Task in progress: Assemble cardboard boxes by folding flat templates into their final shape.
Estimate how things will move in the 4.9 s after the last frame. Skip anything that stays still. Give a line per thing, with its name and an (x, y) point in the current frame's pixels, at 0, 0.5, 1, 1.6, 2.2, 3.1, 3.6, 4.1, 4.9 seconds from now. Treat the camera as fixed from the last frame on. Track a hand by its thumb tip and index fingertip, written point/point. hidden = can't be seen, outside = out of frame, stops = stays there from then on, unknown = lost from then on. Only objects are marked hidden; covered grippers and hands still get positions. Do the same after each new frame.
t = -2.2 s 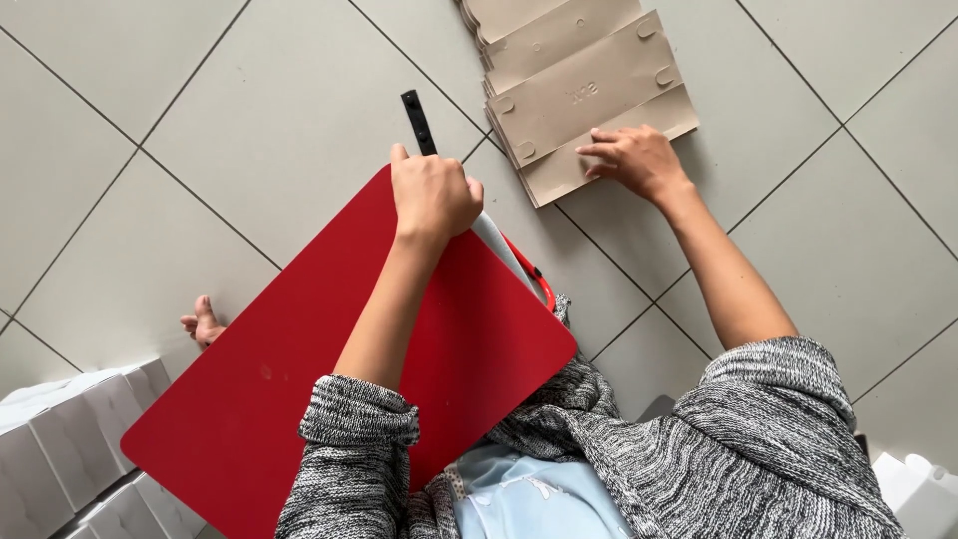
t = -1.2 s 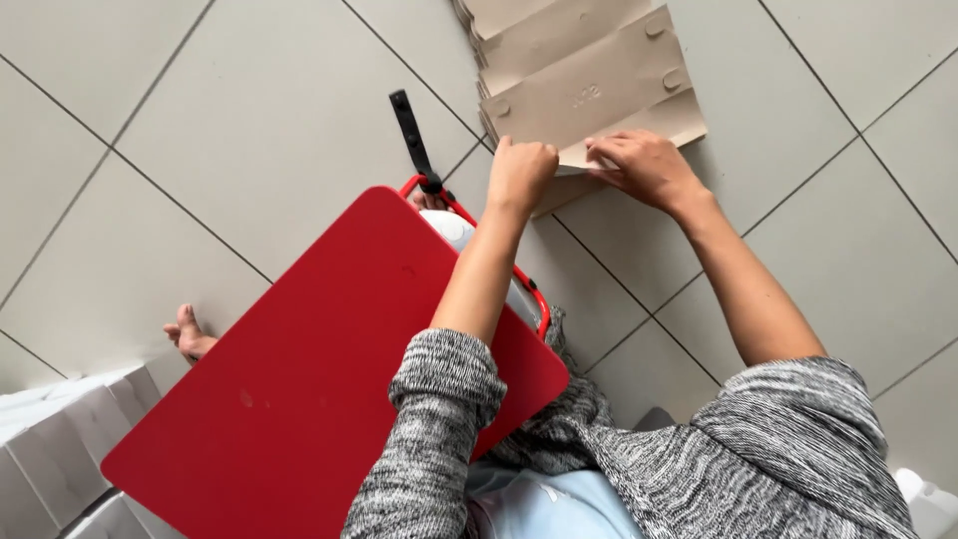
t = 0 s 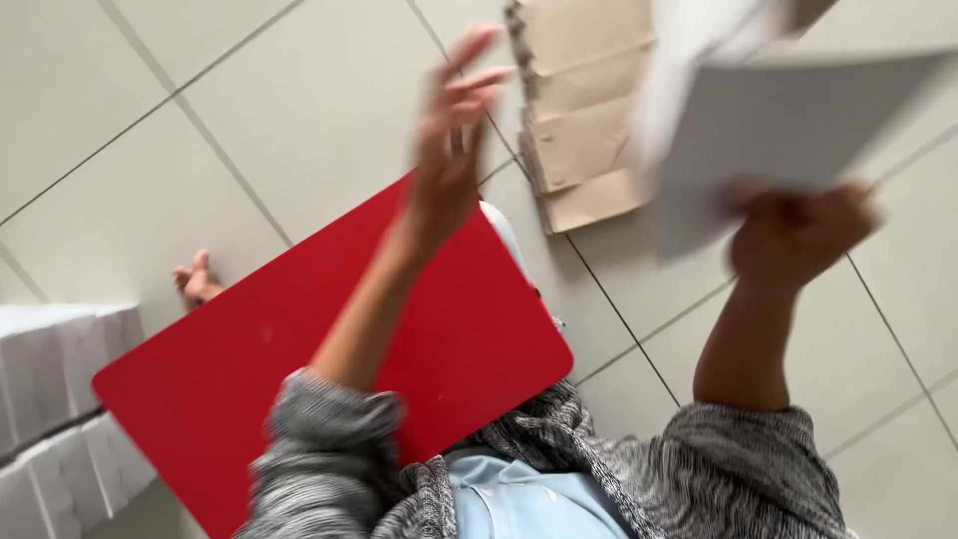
white and brown cardboard box template: (748, 97) (288, 327) (319, 309) (312, 382) (345, 343) (359, 347) (344, 334) (137, 410) (137, 401)
left hand: (487, 98)/(487, 45) (308, 458)/(321, 445) (379, 471)/(332, 409) (305, 477)/(288, 468) (294, 366)/(246, 336) (340, 335)/(301, 304) (253, 316)/(244, 306) outside/(175, 435) (217, 444)/(197, 439)
right hand: (779, 192)/(754, 220) (327, 414)/(320, 400) (413, 379)/(391, 374) (411, 392)/(406, 383) (374, 318)/(340, 264) (356, 324)/(323, 295) (360, 287)/(351, 247) (227, 411)/(237, 427) (215, 432)/(229, 437)

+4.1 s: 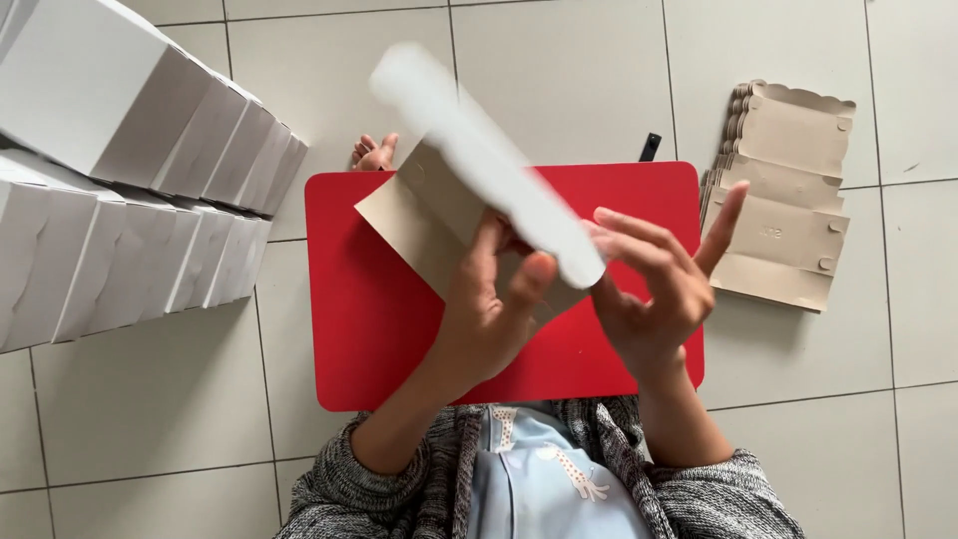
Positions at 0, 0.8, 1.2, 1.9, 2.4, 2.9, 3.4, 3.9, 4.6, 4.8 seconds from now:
white and brown cardboard box template: (476, 202) (457, 197) (454, 196) (498, 213) (522, 230) (533, 211) (517, 206) (483, 226) (494, 210) (493, 212)
left hand: (541, 260)/(544, 231) (542, 258)/(547, 245) (532, 254)/(544, 242) (508, 268)/(514, 277) (469, 308)/(488, 208) (522, 281)/(526, 245) (536, 299)/(543, 240) (534, 287)/(585, 269) (487, 280)/(493, 248) (551, 315)/(532, 243)
right hand: (588, 236)/(593, 250) (550, 249)/(560, 258) (541, 251)/(546, 265) (644, 187)/(662, 123) (589, 233)/(589, 217) (567, 270)/(581, 274) (565, 246)/(566, 252) (589, 274)/(573, 243) (495, 339)/(489, 346) (615, 219)/(632, 193)

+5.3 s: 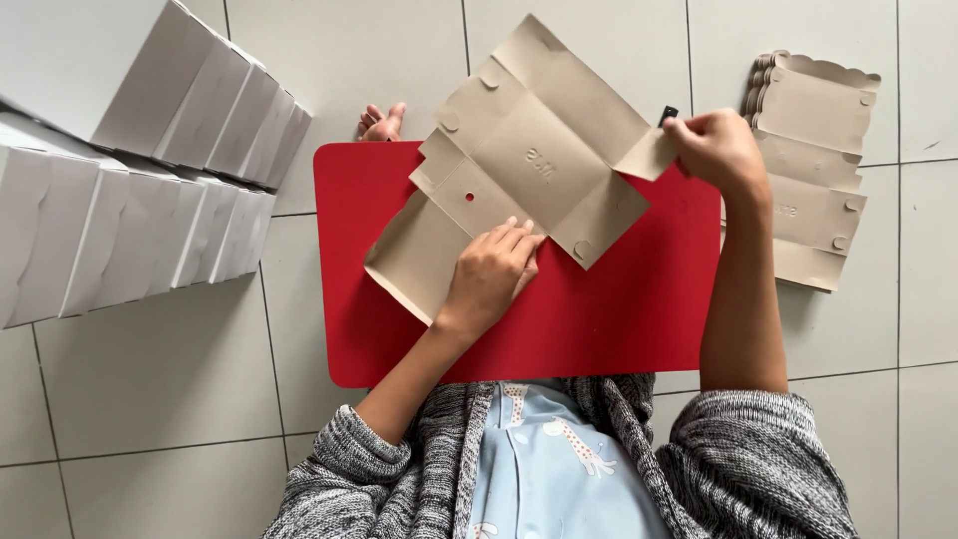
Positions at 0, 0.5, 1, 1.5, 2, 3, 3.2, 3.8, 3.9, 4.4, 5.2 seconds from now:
white and brown cardboard box template: (509, 183) (480, 200) (474, 200) (496, 200) (467, 207) (465, 210) (464, 211) (463, 185) (457, 186) (451, 189) (458, 208)
left hand: (534, 257)/(540, 243) (554, 291)/(549, 219) (535, 266)/(520, 289) (536, 260)/(543, 263) (537, 259)/(542, 255) (527, 298)/(519, 248) (504, 297)/(506, 262) (510, 255)/(519, 236) (514, 248)/(521, 231) (526, 240)/(521, 216) (531, 264)/(522, 241)
right hand: (664, 129)/(678, 170) (558, 282)/(564, 290) (590, 270)/(601, 284) (567, 268)/(574, 274) (557, 255)/(556, 259) (555, 232)/(574, 223) (548, 235)/(551, 259) (553, 251)/(548, 248) (538, 254)/(540, 245) (544, 241)/(541, 238) (562, 265)/(574, 221)

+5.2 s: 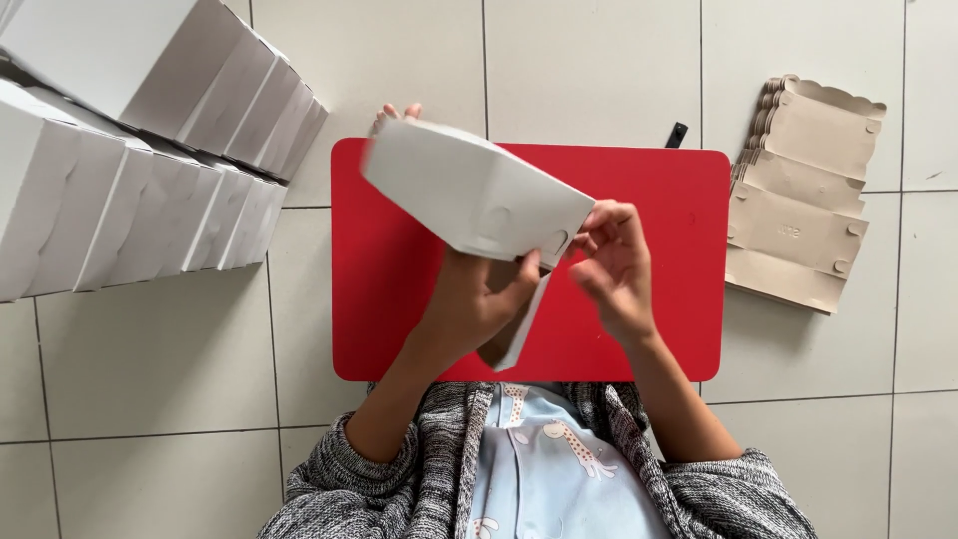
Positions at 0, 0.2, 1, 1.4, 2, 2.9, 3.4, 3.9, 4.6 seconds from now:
white and brown cardboard box template: (476, 202) (457, 162) (571, 208) (578, 210) (559, 202) (577, 209) (555, 222) (543, 236) (531, 246)
left hand: (544, 261)/(537, 239) (548, 263)/(548, 253) (534, 294)/(586, 250) (591, 298)/(590, 294) (572, 207)/(590, 206) (547, 150)/(555, 180) (570, 213)/(578, 227) (565, 226)/(587, 227) (552, 233)/(563, 218)
right hand: (576, 264)/(589, 222) (658, 226)/(601, 174) (656, 240)/(660, 143) (678, 222)/(650, 149) (628, 238)/(632, 160) (692, 218)/(650, 176) (607, 254)/(600, 210) (578, 220)/(593, 213) (570, 230)/(571, 230)

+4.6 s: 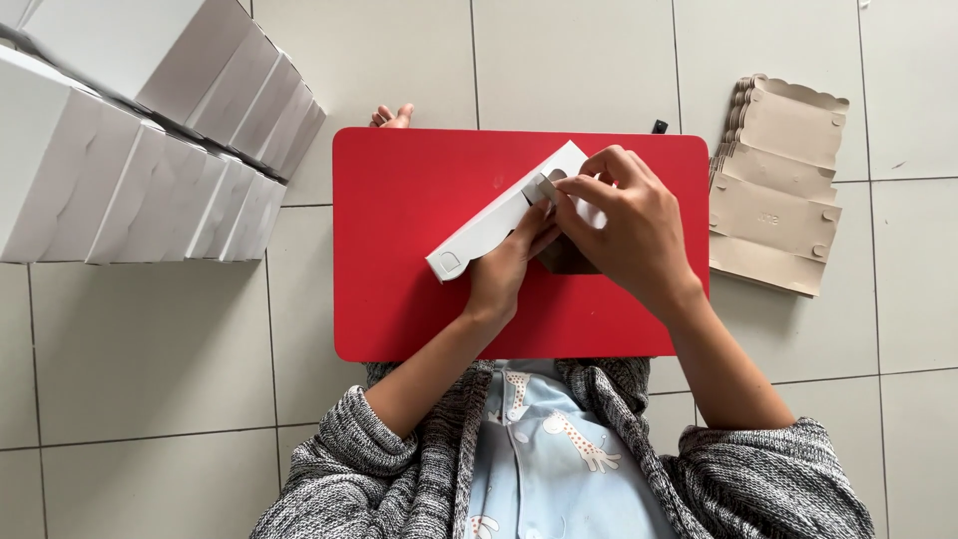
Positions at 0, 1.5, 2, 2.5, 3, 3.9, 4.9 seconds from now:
white and brown cardboard box template: (527, 213) (541, 182) (535, 183) (536, 175) (543, 147) (535, 118) (526, 171)
left hand: (546, 200)/(556, 189) (601, 239)/(599, 206) (582, 209)/(587, 198) (583, 214)/(579, 194) (585, 193)/(582, 157) (567, 197)/(553, 123) (487, 127)/(505, 108)
right hand: (564, 193)/(564, 192) (568, 187)/(575, 131) (563, 192)/(570, 133) (600, 182)/(611, 178) (595, 152)/(607, 167) (573, 165)/(595, 111) (547, 277)/(539, 160)

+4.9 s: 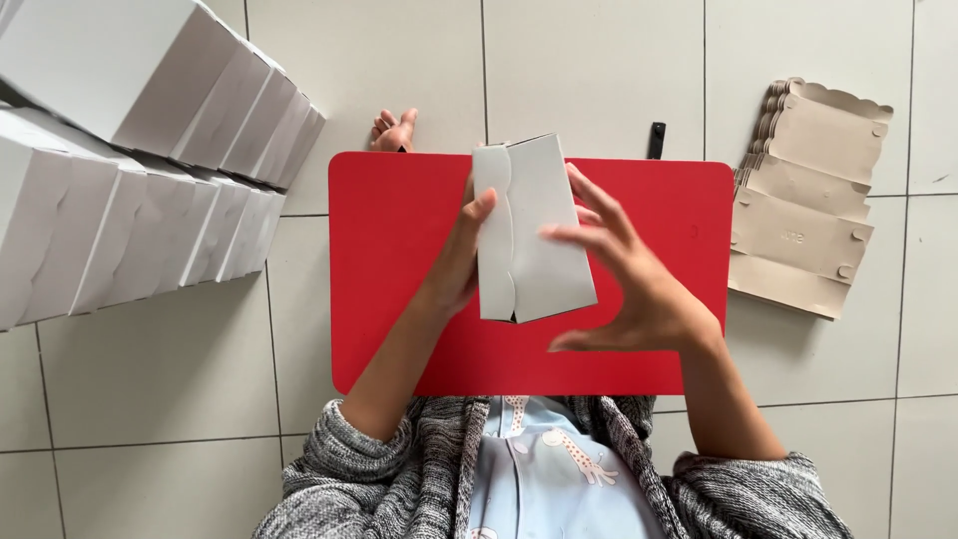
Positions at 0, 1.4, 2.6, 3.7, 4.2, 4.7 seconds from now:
white and brown cardboard box template: (531, 228) (272, 12) (44, 26) hidden hidden hidden
left hand: (489, 188)/(510, 153) (261, 186)/(144, 143) (356, 209)/(280, 151) (722, 227)/(736, 206) (702, 262)/(703, 257) (698, 254)/(703, 252)
right hand: (549, 353)/(543, 234) (391, 29)/(370, 21) (288, 22)/(296, 6) (704, 276)/(744, 247) (740, 265)/(736, 264) (760, 248)/(762, 256)

